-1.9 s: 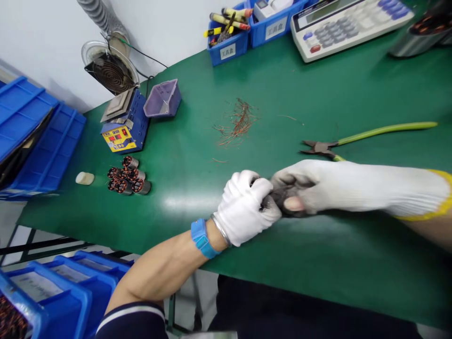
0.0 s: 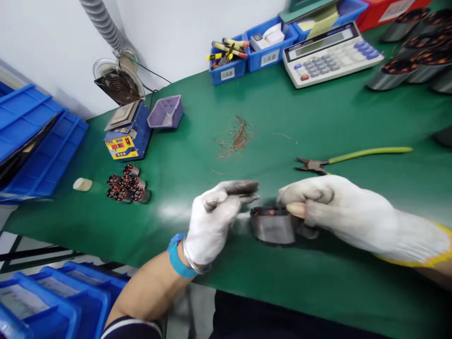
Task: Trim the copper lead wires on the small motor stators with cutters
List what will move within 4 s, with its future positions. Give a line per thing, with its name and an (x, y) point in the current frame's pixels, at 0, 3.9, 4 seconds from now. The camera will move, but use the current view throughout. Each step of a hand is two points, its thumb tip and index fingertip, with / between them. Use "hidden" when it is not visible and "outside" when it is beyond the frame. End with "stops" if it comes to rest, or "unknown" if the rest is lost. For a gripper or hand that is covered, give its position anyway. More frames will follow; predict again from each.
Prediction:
green-handled cutters: (316, 166) (287, 200) (288, 201)
left hand: (252, 197)/(243, 213) (238, 214)/(244, 164) (240, 206)/(232, 157)

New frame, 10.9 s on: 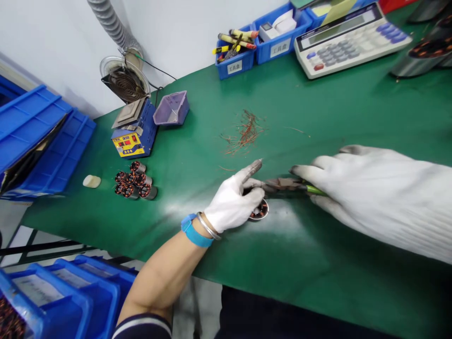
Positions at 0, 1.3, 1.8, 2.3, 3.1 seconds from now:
small motor stator with copper windings: (258, 209) (267, 207) (268, 206) outside outside
green-handled cutters: hidden hidden hidden (305, 189) (355, 172)
left hand: (265, 191)/(261, 162) (256, 192)/(247, 164) (258, 193)/(248, 163) (225, 172)/(213, 149) (213, 158)/(197, 143)

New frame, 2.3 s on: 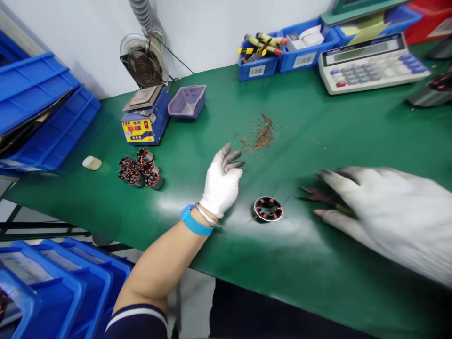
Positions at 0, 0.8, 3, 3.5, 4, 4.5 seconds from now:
green-handled cutters: (321, 197) (379, 185) stops
left hand: (243, 170)/(231, 146) (232, 154)/(216, 137) (288, 210)/(272, 156) (302, 213)/(278, 193) (304, 214)/(278, 194) (300, 211)/(274, 194)

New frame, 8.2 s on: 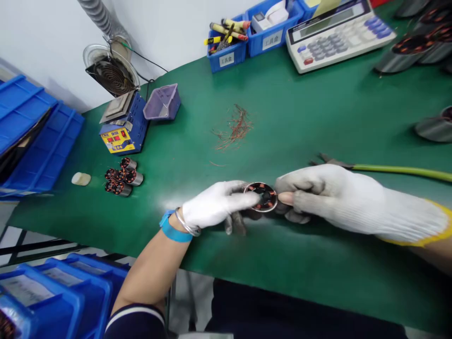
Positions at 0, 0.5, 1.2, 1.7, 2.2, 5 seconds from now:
small motor stator with copper windings: (261, 198) (270, 209) (263, 208) (261, 208) (250, 204) (270, 214)
left hand: (263, 196)/(261, 194) (269, 210)/(239, 209) (268, 189)/(269, 210) (274, 218)/(271, 192) (256, 212)/(262, 167) (283, 231)/(256, 163)
right hand: (269, 201)/(293, 214) (289, 198)/(307, 217) (278, 205)/(297, 213) (274, 199)/(289, 211) (302, 189)/(300, 198) (273, 186)/(273, 181)

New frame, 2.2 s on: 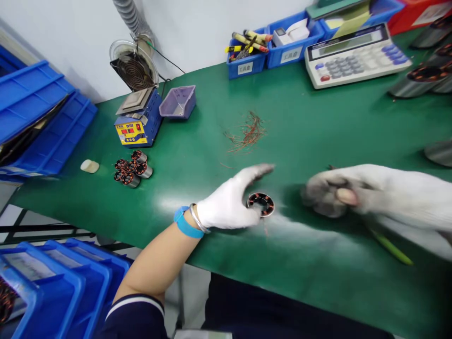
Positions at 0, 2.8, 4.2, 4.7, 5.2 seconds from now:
green-handled cutters: (367, 226) (367, 226) (367, 226) (367, 226) (355, 188)
small motor stator with copper windings: (260, 205) (279, 216) (273, 210) stops
left hand: (265, 213)/(275, 171) (290, 234)/(269, 167) (289, 220)/(254, 163) (280, 198)/(247, 159) (287, 192)/(258, 160)
right hand: (314, 195)/(308, 205) (284, 190)/(282, 187) unknown

